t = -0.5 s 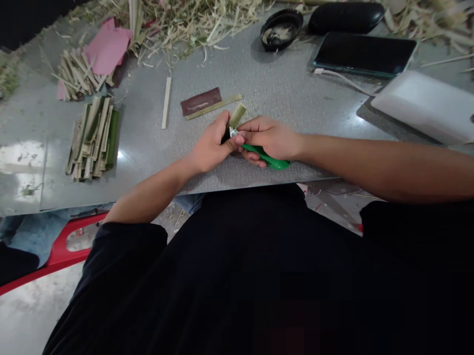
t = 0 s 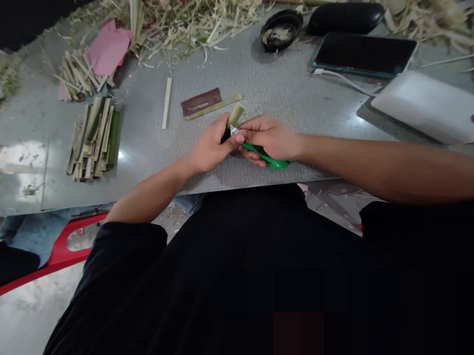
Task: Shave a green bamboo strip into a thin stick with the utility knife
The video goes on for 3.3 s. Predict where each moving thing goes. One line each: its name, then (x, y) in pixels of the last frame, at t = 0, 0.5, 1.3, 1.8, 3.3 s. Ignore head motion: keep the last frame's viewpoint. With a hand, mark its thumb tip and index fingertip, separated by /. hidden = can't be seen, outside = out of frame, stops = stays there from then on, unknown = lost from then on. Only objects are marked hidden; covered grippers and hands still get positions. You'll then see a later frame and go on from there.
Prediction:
right hand: (221, 125)/(244, 147) (221, 125)/(245, 147) (219, 134)/(242, 151) (220, 139)/(244, 155) (219, 132)/(244, 148)

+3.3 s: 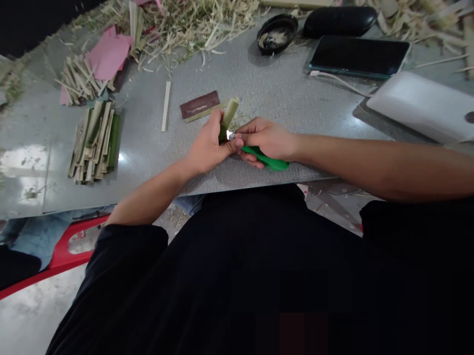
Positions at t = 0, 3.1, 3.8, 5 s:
left hand: (238, 149)/(228, 127) (235, 136)/(228, 129) (233, 146)/(230, 128) (237, 143)/(231, 128)

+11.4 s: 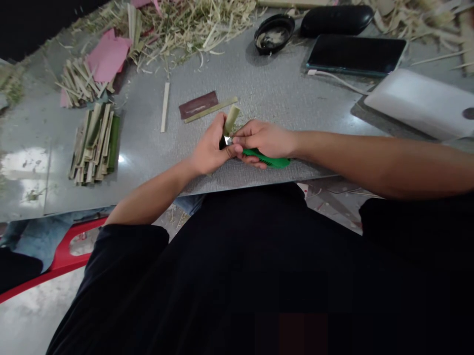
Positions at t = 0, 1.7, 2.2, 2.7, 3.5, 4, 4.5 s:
green utility knife: (258, 154) (257, 154) (257, 154) (257, 155) (262, 131) (269, 114) (260, 138)
green bamboo strip: (230, 123) (229, 123) (228, 123) (228, 125) (229, 129) (236, 123) (233, 113)
left hand: (236, 155)/(229, 131) (246, 154)/(226, 135) (247, 159)/(225, 132) unknown
right hand: (220, 144)/(239, 153) (216, 138)/(239, 152) (218, 143)/(238, 156) (218, 143)/(240, 155) (223, 104)/(247, 123) (237, 76)/(255, 99) (224, 115)/(245, 141)

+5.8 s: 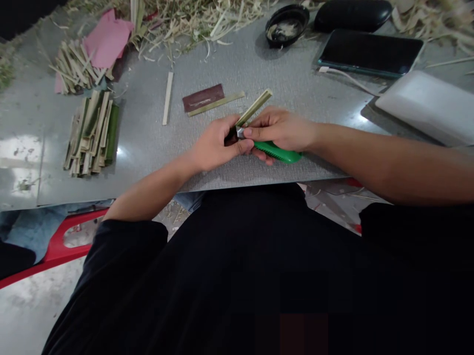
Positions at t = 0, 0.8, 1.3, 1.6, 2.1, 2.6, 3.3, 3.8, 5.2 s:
left hand: (260, 148)/(244, 138) (258, 133)/(236, 137) (259, 132)/(236, 138) (262, 137)/(239, 139) (255, 136)/(237, 139) (253, 135)/(235, 140) (246, 129)/(236, 140) (248, 129)/(236, 140) (251, 126)/(233, 140)
right hand: (226, 130)/(249, 146) (221, 121)/(246, 146) (222, 117)/(248, 144) (221, 119)/(247, 146) (222, 122)/(247, 147) (222, 118)/(248, 145) (225, 110)/(248, 142) stops

